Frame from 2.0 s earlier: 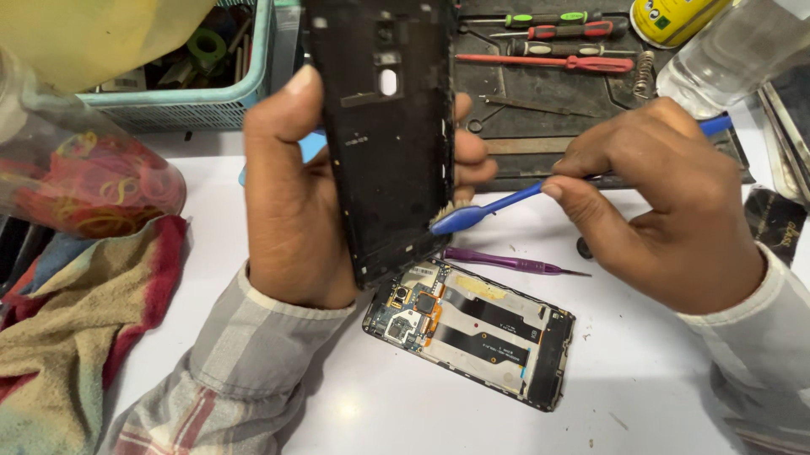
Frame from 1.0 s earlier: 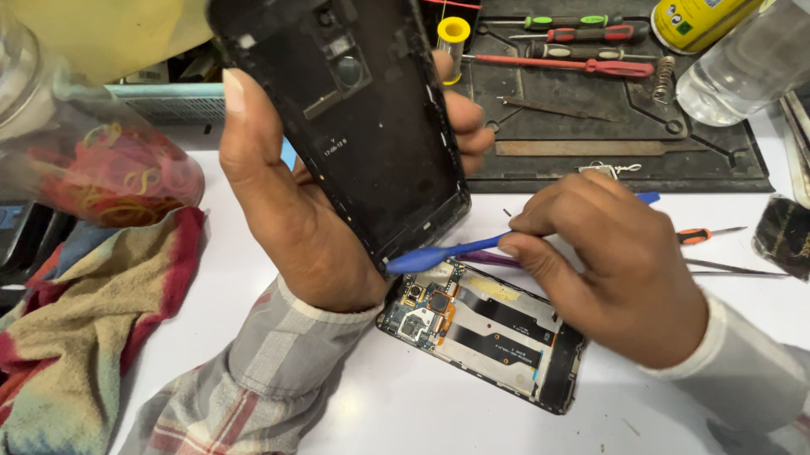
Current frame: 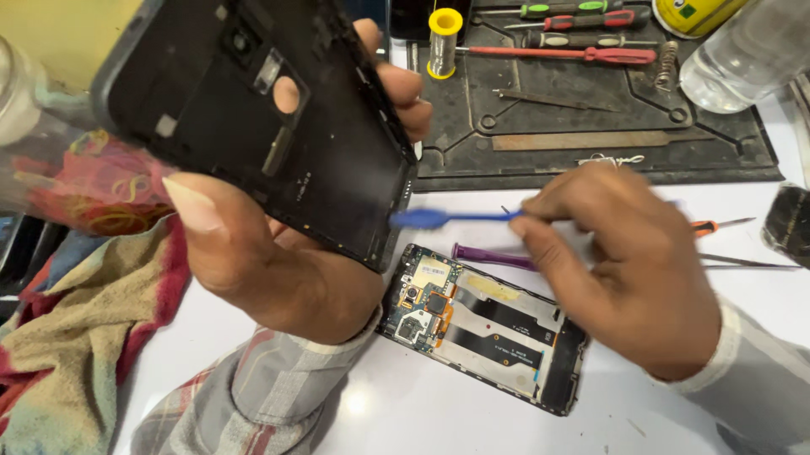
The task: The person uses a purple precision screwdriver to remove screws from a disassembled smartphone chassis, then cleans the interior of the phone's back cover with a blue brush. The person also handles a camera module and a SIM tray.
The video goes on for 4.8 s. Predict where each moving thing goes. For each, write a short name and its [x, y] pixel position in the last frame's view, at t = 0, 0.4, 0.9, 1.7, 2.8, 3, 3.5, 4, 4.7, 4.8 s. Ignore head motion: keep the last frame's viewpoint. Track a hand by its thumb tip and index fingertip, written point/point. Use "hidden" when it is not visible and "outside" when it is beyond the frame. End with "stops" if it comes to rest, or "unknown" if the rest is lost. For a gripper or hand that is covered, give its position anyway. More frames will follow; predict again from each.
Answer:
black phone back cover: [281, 126] [314, 127] [348, 131] [393, 157] [445, 216] [466, 233] [406, 115] [321, 228] [258, 302] [263, 295]
blue toothbrush: [519, 216] [562, 173] [566, 178] [579, 179] [618, 117] [601, 120] [641, 92] [617, 105] [605, 115] [602, 114]
left hand: [179, 213]/[316, 90] [188, 152]/[373, 92] [215, 49]/[402, 80] [311, 62]/[438, 102] [392, 105]/[497, 167] [428, 126]/[523, 187] [395, 161]/[422, 111] [340, 273]/[282, 203] [279, 356]/[214, 281] [280, 349]/[215, 276]
right hand: [522, 236]/[533, 223] [560, 184]/[583, 171] [559, 185]/[583, 174] [575, 179]/[600, 171] [622, 117]/[653, 109] [610, 128]/[640, 121] [649, 109]/[676, 108] [614, 103]/[649, 109] [603, 115]/[635, 116] [604, 118]/[634, 110]

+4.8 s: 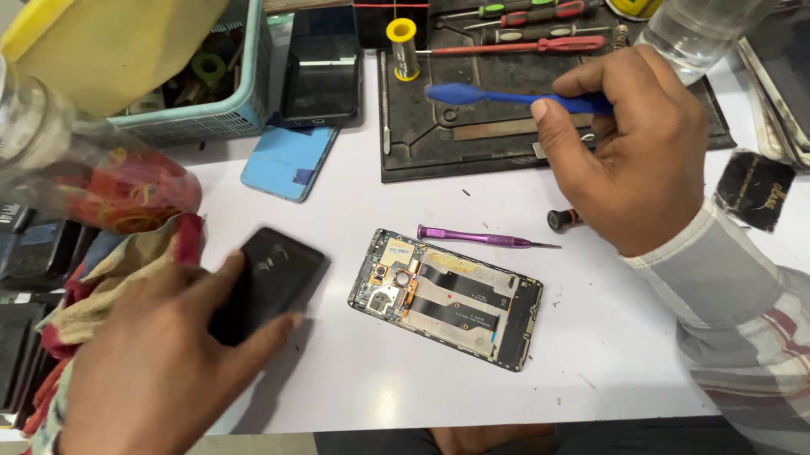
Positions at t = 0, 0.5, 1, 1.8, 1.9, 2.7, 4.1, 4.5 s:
black phone back cover: [266, 284] [280, 132] [289, 124] [333, 133] [357, 141] [405, 196] [470, 162] [441, 145]
blue toothbrush: [538, 100] [544, 70] [521, 142] [585, 122] stops
left hand: [281, 331]/[225, 269] [193, 111]/[309, 80] [253, 108]/[327, 89] [301, 126]/[324, 121] [322, 127]/[338, 128] [380, 191]/[401, 135] [448, 200]/[464, 199] [430, 187]/[450, 187]
right hand: [543, 104]/[570, 94] [556, 96]/[552, 89] [542, 154]/[542, 134] [483, 202]/[489, 194] [481, 200]/[490, 198] [514, 177]/[523, 173] [597, 90]/[601, 82] [549, 151]/[549, 142]

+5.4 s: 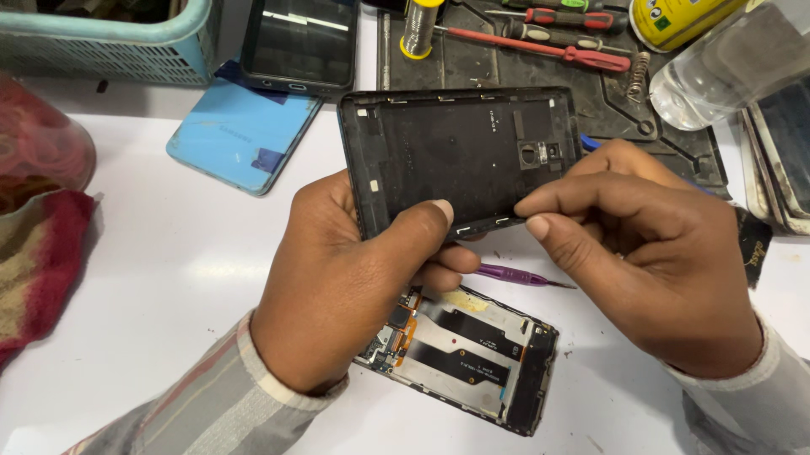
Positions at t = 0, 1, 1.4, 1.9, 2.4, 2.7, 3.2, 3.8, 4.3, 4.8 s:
black phone back cover: [462, 162] [496, 161] [487, 168] [476, 162] [476, 162] [478, 163] [482, 165] [490, 177] [510, 177] [504, 185]
left hand: [441, 211]/[462, 204] [459, 226]/[476, 212] [452, 228]/[473, 217] [445, 221]/[466, 214] [448, 223]/[466, 219] [449, 224]/[467, 220] [450, 228]/[468, 213] [457, 233]/[475, 221] [464, 242]/[481, 233] [464, 248]/[478, 238]
right hand: [541, 228]/[529, 211] [580, 217]/[574, 194] [559, 230]/[545, 214] [558, 232]/[547, 202] [560, 231]/[552, 210] [555, 231]/[546, 215] [556, 234]/[549, 216] [561, 235]/[543, 223] [560, 227]/[566, 217] [561, 238]/[546, 229]

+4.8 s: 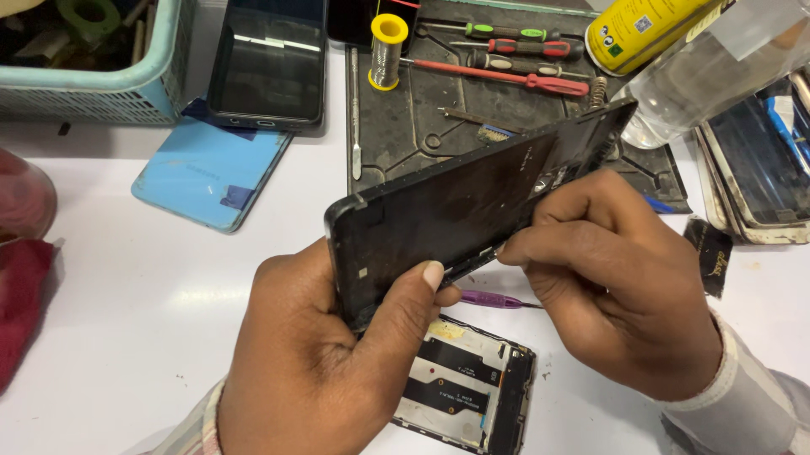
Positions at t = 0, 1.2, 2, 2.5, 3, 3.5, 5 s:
black phone back cover: [471, 212] [466, 215] [475, 205] [478, 214] [477, 220] [477, 215] [516, 238]
left hand: [432, 279]/[447, 267] [433, 279]/[443, 271] [431, 274]/[444, 257] [435, 278]/[445, 255] [437, 282]/[443, 267] [435, 279]/[445, 259] [430, 308]/[460, 252]
right hand: [531, 259]/[514, 253] [528, 263]/[508, 253] [535, 244]/[549, 231] [520, 268]/[515, 252] [518, 267]/[509, 255] [517, 264]/[512, 254] [532, 259]/[503, 276]

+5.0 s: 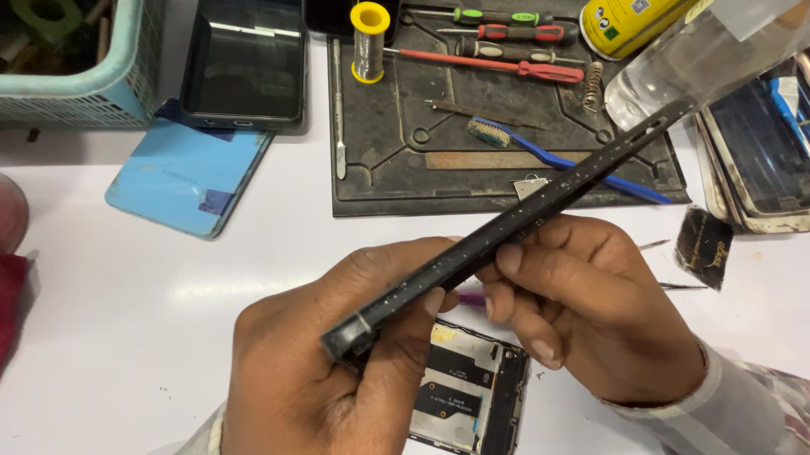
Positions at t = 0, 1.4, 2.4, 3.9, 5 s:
black phone back cover: [506, 234] [511, 235] [537, 276] [529, 259] [507, 247]
left hand: [416, 310]/[445, 252] [409, 332]/[449, 247] [486, 332]/[478, 271] [451, 333]/[469, 267] [432, 327]/[454, 267]
right hand: [525, 253]/[495, 272] [521, 255]/[506, 260] [529, 246]/[502, 269] [527, 243]/[500, 263] [528, 256]/[515, 258]

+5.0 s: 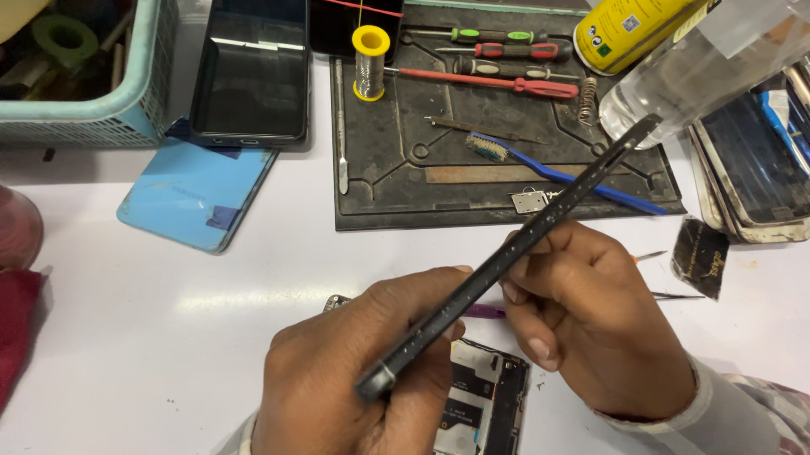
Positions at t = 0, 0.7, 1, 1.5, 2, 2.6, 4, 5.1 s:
black phone back cover: [506, 259] [429, 206] [410, 193] [414, 201] [422, 212] [415, 207] [462, 202] [493, 213]
left hand: [433, 339]/[454, 280] [407, 279]/[414, 244] [385, 266]/[394, 234] [392, 268]/[390, 232] [403, 285]/[404, 242] [399, 268]/[398, 222] [416, 271]/[425, 242] [419, 296]/[438, 235]
right hand: [527, 267]/[515, 269] [539, 267]/[519, 263] [550, 245]/[600, 153] [499, 271]/[508, 254] [497, 267]/[504, 258] [502, 262]/[507, 230] [525, 233]/[498, 239] [518, 231]/[485, 252]

